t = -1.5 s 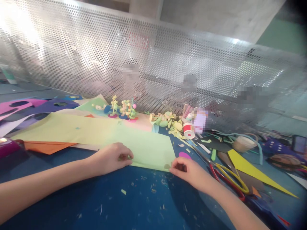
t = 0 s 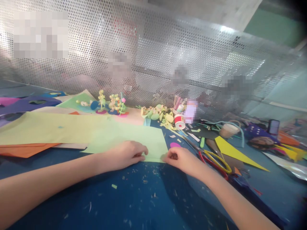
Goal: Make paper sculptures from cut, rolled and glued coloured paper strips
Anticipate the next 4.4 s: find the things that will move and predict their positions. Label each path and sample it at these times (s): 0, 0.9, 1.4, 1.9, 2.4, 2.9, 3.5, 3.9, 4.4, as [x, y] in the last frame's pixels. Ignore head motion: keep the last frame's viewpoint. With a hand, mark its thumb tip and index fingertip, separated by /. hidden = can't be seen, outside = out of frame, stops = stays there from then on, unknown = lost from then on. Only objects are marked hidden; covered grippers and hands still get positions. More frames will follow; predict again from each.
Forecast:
left hand: [144, 157]/[146, 157] [144, 160]/[155, 162] [143, 160]/[156, 162] [143, 160]/[156, 162] [143, 159]/[150, 160] [130, 158]/[133, 158] [131, 160]/[136, 161] [126, 159]/[134, 161] [114, 158]/[118, 158]
right hand: [163, 159]/[169, 163] [163, 158]/[169, 162] [156, 158]/[169, 161] [169, 160]/[174, 158] [156, 163]/[152, 164] [154, 164]/[145, 163] [153, 168]/[142, 162] [154, 167]/[144, 164] [153, 168]/[145, 165]

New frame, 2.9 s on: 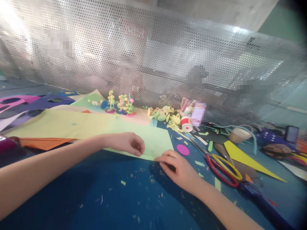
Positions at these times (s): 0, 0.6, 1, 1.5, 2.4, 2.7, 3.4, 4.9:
light green paper sheet: [137, 135] [137, 136] [138, 136] [137, 138] [130, 137] stops
left hand: [140, 156]/[142, 156] [141, 158]/[145, 160] [136, 157]/[143, 159] [125, 155]/[128, 155] [116, 156]/[126, 156] [111, 155]/[122, 156] [111, 154]/[118, 154] [106, 153]/[114, 154]
right hand: [163, 163]/[154, 162] [161, 167]/[151, 161] [163, 166]/[152, 163] [162, 167]/[154, 164] [136, 169]/[127, 158] [138, 166]/[128, 156] [138, 164]/[127, 156] [144, 160]/[136, 155]

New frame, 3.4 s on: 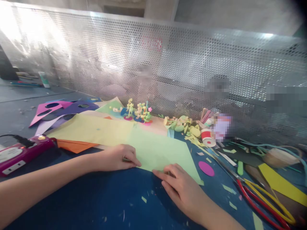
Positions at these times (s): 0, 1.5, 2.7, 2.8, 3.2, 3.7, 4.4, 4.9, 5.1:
left hand: [135, 165]/[142, 167] [131, 164]/[138, 166] [120, 163]/[123, 163] [120, 163]/[124, 163] [119, 160]/[137, 168] [119, 162]/[130, 168] [114, 150]/[123, 145] [136, 166]/[140, 151] [135, 165]/[143, 151]
right hand: [164, 182]/[152, 171] [172, 179]/[162, 170] [153, 181]/[143, 170] [154, 181]/[143, 170] [152, 180]/[142, 169] [149, 183]/[141, 169] [150, 181]/[141, 170] stops

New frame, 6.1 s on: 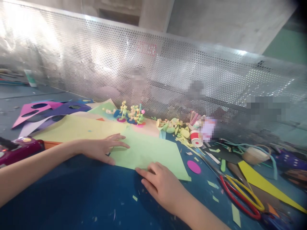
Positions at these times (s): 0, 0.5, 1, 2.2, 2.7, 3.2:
light green paper sheet: [145, 151] [143, 150] [147, 152] [145, 151] [174, 129] [154, 173]
left hand: [114, 165]/[128, 148] [112, 164]/[128, 148] [111, 163]/[127, 148] [123, 135]/[128, 132] [121, 133]/[135, 129] [141, 152]/[141, 141]
right hand: [144, 181]/[136, 170] [163, 181]/[154, 174] [185, 185]/[177, 185] [189, 177]/[185, 175] [209, 164]/[204, 163] [186, 176]/[192, 183]

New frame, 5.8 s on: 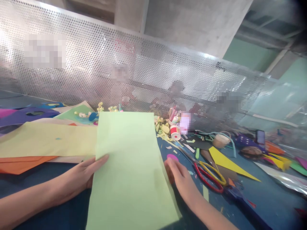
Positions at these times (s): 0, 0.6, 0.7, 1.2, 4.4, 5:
light green paper sheet: [130, 161] [126, 159] [126, 159] [119, 151] [112, 135] [112, 135]
scissors with red and yellow handles: [197, 164] [197, 164] [197, 164] [197, 164] [172, 167] [171, 166]
left hand: [110, 155]/[118, 154] [113, 161]/[119, 156] [112, 160]/[119, 155] [106, 153]/[113, 150] [99, 141]/[102, 134] [98, 141]/[101, 135]
right hand: [167, 161]/[165, 171] [162, 164]/[163, 171] [166, 161]/[165, 169] [209, 172]/[207, 173] [171, 163]/[178, 187] [167, 164]/[182, 186]

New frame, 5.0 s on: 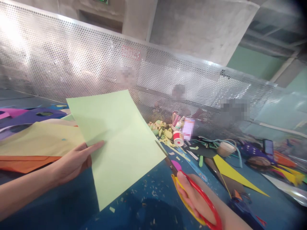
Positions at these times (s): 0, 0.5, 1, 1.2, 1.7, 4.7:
light green paper sheet: [117, 138] [119, 142] [122, 147] [121, 146] [122, 146] [126, 156]
scissors with red and yellow handles: [176, 173] [175, 175] [176, 178] [175, 176] [174, 175] [179, 181]
left hand: [104, 144]/[107, 137] [106, 147]/[111, 141] [109, 151]/[113, 145] [107, 151]/[112, 144] [108, 150]/[112, 142] [114, 158]/[120, 155]
right hand: [172, 171]/[186, 195] [177, 177]/[179, 206] [178, 177]/[176, 204] [178, 174]/[178, 199] [175, 173]/[177, 196] [179, 177]/[177, 201]

